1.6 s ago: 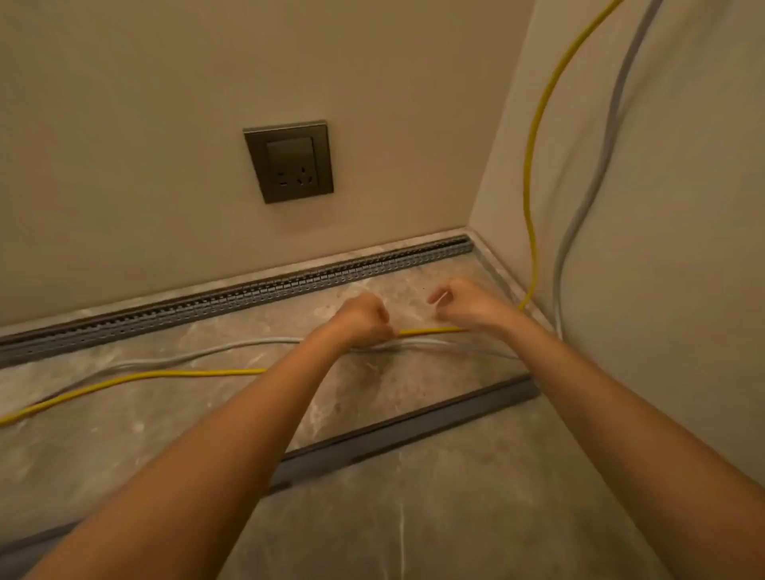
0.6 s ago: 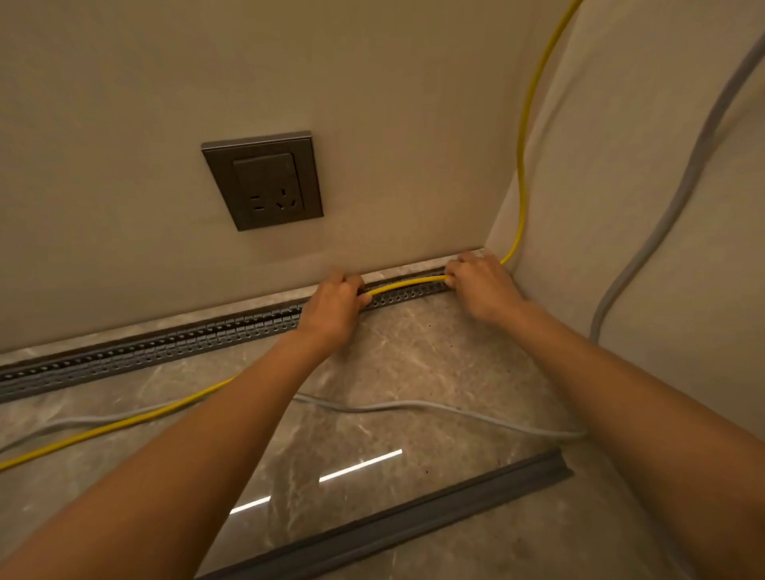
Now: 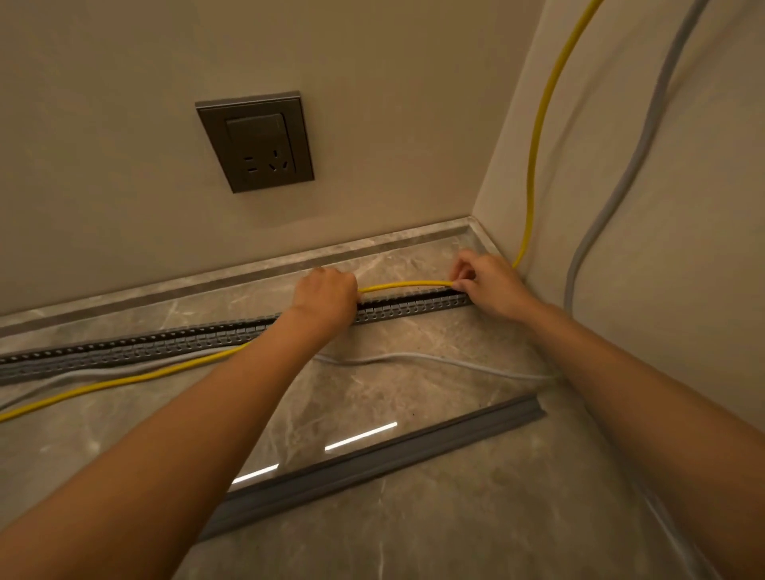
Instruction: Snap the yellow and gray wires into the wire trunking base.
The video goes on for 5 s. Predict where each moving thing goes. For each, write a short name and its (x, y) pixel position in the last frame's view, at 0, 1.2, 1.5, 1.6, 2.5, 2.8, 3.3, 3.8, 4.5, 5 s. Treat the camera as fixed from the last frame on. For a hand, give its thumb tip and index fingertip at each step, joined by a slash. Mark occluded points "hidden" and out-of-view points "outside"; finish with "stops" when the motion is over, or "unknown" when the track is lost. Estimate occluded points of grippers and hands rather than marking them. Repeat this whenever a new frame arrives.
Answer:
yellow wire: (406, 283) (415, 298) (312, 312) (312, 312) (312, 312) (312, 312) (312, 312) (433, 301) (317, 328) (323, 328)
gray wire: (412, 355) (412, 355) (412, 355) (412, 355) (433, 288) (433, 286) (437, 282) (439, 289) (444, 295) (436, 305)
slotted gray trunking base: (215, 337) (238, 337) (239, 335) (239, 335) (239, 335) (239, 335) (239, 335) (239, 335) (224, 351) (224, 350)
left hand: (352, 288)/(344, 288) (386, 318)/(391, 277) (433, 327)/(418, 304) (441, 365)/(425, 342) (372, 296)/(380, 300) (376, 293)/(380, 292) (388, 290)/(391, 276) (389, 300)/(389, 288) (401, 305)/(411, 289) (402, 303)/(414, 294)
right hand: (456, 282)/(451, 278) (492, 299)/(474, 261) (489, 309)/(474, 280) (484, 315)/(475, 283) (468, 283)/(465, 266) (471, 275)/(483, 276) (474, 272)/(478, 263) (468, 274)/(473, 279) (468, 289)/(466, 284) (470, 296)/(463, 272)

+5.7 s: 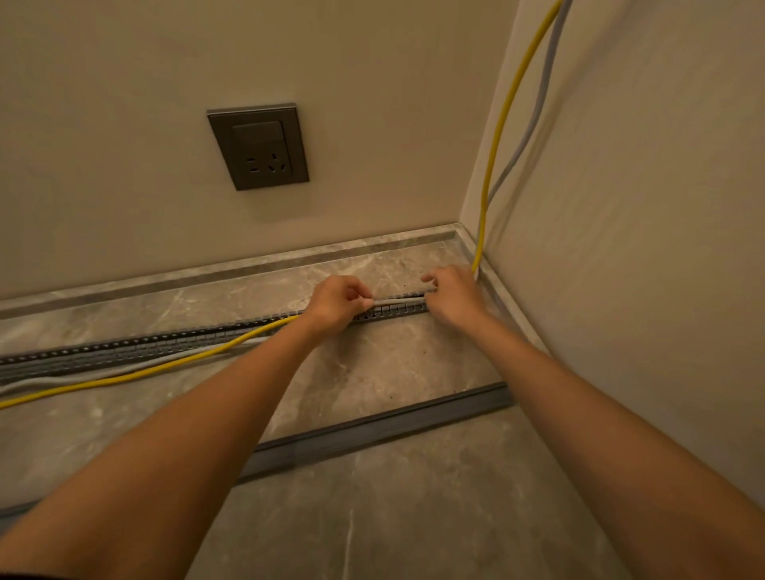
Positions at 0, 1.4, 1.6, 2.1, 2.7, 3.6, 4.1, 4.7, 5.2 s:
yellow wire: (285, 321) (299, 320) (205, 332) (209, 329) (211, 330) (160, 347) (207, 329) (200, 323) (90, 366)
gray wire: (397, 301) (314, 317) (308, 319) (309, 319) (310, 319) (272, 324) (208, 336) (191, 331) (207, 331)
left hand: (369, 300)/(367, 298) (270, 330)/(268, 328) (275, 320)/(278, 314) (275, 307)/(279, 312) (266, 313)/(296, 297) (236, 298)/(248, 295) (157, 337)/(164, 328) (141, 353)/(142, 343) (154, 354)/(156, 361)
right hand: (431, 291)/(425, 274) (333, 312)/(331, 313) (332, 312)/(329, 313) (339, 314)/(336, 320) (338, 324)/(340, 308) (310, 324)/(311, 305) (222, 335)/(223, 324) (222, 329)/(220, 327) (225, 332)/(230, 331)

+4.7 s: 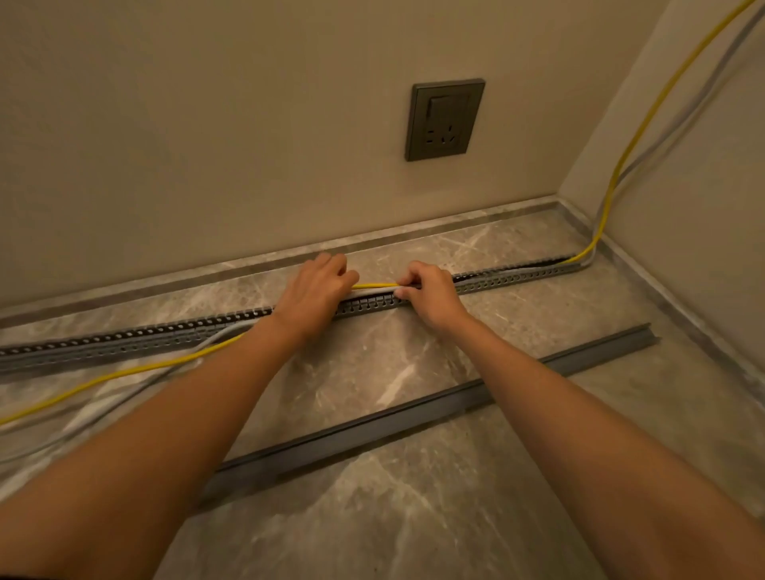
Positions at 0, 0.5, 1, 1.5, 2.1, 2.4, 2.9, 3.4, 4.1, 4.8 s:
yellow wire: (375, 285) (285, 327) (376, 295) (297, 307) (270, 316) (292, 308) (260, 311) (232, 320) (142, 336) (98, 347)
gray wire: (373, 292) (387, 291) (384, 290) (387, 294) (378, 295) (304, 311) (277, 312) (267, 304) (293, 313) (237, 322)
left hand: (326, 314)/(332, 303) (350, 312)/(345, 319) (331, 318)/(345, 305) (365, 306)/(358, 311) (354, 286)/(346, 274) (270, 332)/(249, 301) (239, 313)/(243, 296) (199, 301)/(217, 283) (255, 338)/(256, 326) (189, 305)/(208, 288)
right hand: (396, 290)/(402, 286) (398, 292)/(400, 292) (414, 286)/(406, 293) (422, 322)/(407, 305) (408, 289)/(394, 282) (331, 308)/(315, 292) (306, 304)/(301, 303) (306, 304)/(307, 305) (318, 308)/(322, 304) (278, 308)/(280, 308)

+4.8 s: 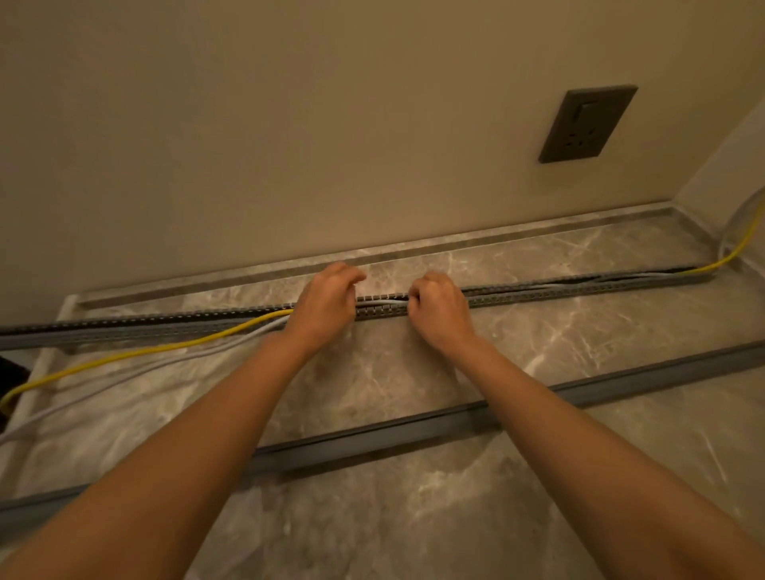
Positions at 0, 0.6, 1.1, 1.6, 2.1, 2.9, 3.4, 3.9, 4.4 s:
yellow wire: (275, 315) (281, 314) (257, 301) (271, 303) (166, 312) (193, 311) (159, 312) (198, 321) (184, 318)
gray wire: (382, 303) (372, 305) (273, 307) (273, 311) (283, 307) (209, 305) (147, 310) (181, 316) (192, 313)
left hand: (348, 284)/(360, 270) (238, 340)/(241, 331) (215, 299)/(227, 294) (242, 308)/(244, 293) (257, 308)/(257, 297) (179, 328)/(171, 302) (79, 352)/(92, 334) (119, 344)/(130, 334) (154, 313)/(166, 309)
right hand: (420, 292)/(416, 293) (307, 308)/(304, 308) (314, 302)/(310, 306) (318, 304)/(313, 303) (322, 300)/(318, 295) (239, 312)/(239, 291) (184, 321)/(187, 312) (219, 326)/(221, 314) (219, 312)/(221, 315)

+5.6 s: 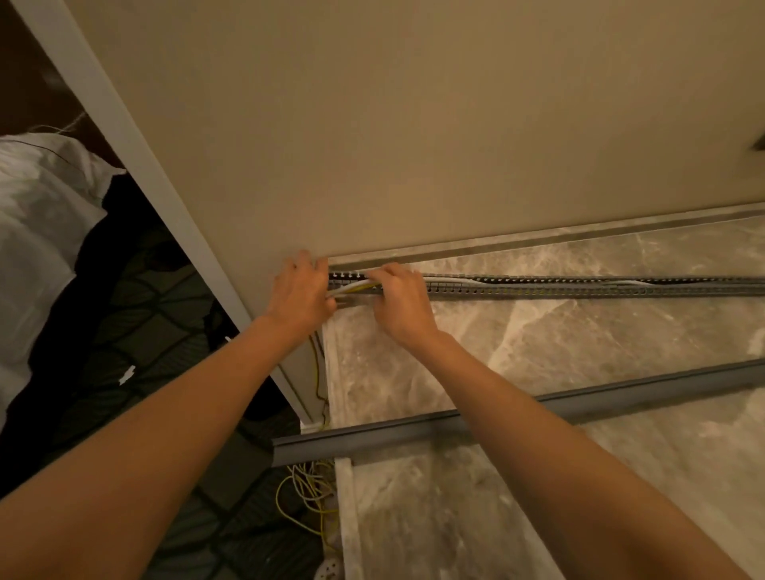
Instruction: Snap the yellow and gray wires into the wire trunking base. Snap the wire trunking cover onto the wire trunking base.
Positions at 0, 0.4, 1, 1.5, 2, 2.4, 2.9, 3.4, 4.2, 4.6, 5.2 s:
yellow wire: (361, 288) (355, 285) (348, 272) (351, 274) (290, 364) (291, 366) (280, 300) outside stops
gray wire: (351, 287) (354, 280) (352, 267) (357, 268) (381, 281) (385, 285) (402, 285) (634, 285) stops
slotted gray trunking base: (586, 288) (586, 292) (590, 292) (589, 292) (593, 291) (593, 290) (589, 290) (603, 292) (577, 290) (682, 287) (682, 287)
smooth gray trunking cover: (568, 405) (568, 405) (568, 405) (568, 405) (568, 405) (568, 405) (568, 405) (568, 405) (568, 405) (715, 372) (704, 315)
left hand: (328, 295)/(316, 264) (315, 285)/(324, 263) (307, 261)/(321, 255) (309, 268)/(320, 264) (343, 272)/(351, 272) (348, 278)/(338, 270) (344, 280)/(357, 274) (493, 295)/(497, 280) (577, 284)/(568, 274) (762, 407)/(726, 359) (748, 309)/(716, 305)
right hand: (383, 295)/(370, 272) (378, 281)/(371, 286) (380, 276)/(376, 275) (384, 276)/(382, 267) (405, 278)/(395, 278) (408, 292)/(411, 284) (437, 290)/(433, 285) (566, 311)/(540, 281) (673, 300)/(630, 275) outside outside

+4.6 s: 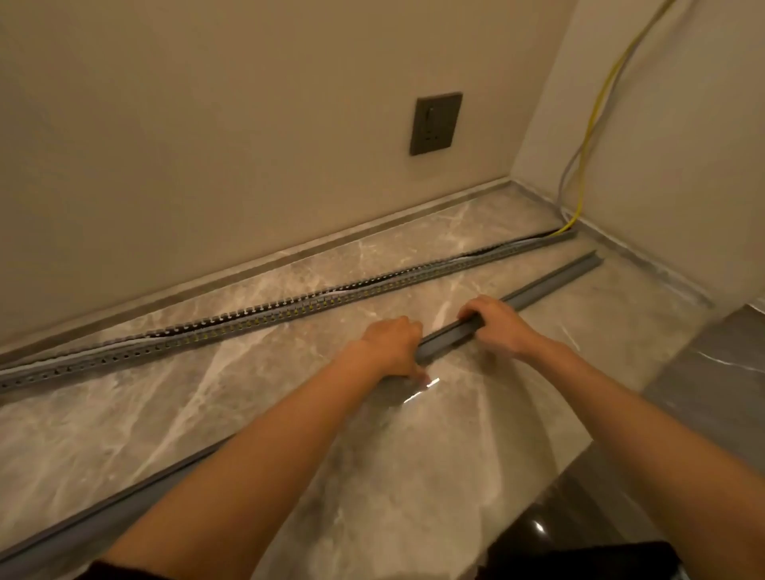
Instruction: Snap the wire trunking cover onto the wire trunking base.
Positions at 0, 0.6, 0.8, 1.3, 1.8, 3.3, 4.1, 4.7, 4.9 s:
smooth gray trunking cover: (433, 347) (414, 300) (405, 299) (386, 309) (392, 304) (410, 281) (399, 288) stops
left hand: (430, 376)/(411, 339) (425, 290)/(410, 291) (419, 287)/(402, 287) (503, 264)/(496, 257) (534, 247)/(527, 231) (547, 224)/(533, 220) (552, 234)/(537, 221) (553, 235)/(540, 225) (553, 238)/(539, 227)
right hand: (481, 335)/(461, 320) (528, 279)/(517, 261) (540, 267)/(534, 258) (523, 266)/(516, 261) (547, 246)/(542, 240) (569, 229)/(558, 221) (565, 231)/(557, 224) (566, 233)/(563, 226) (567, 236)/(574, 224)

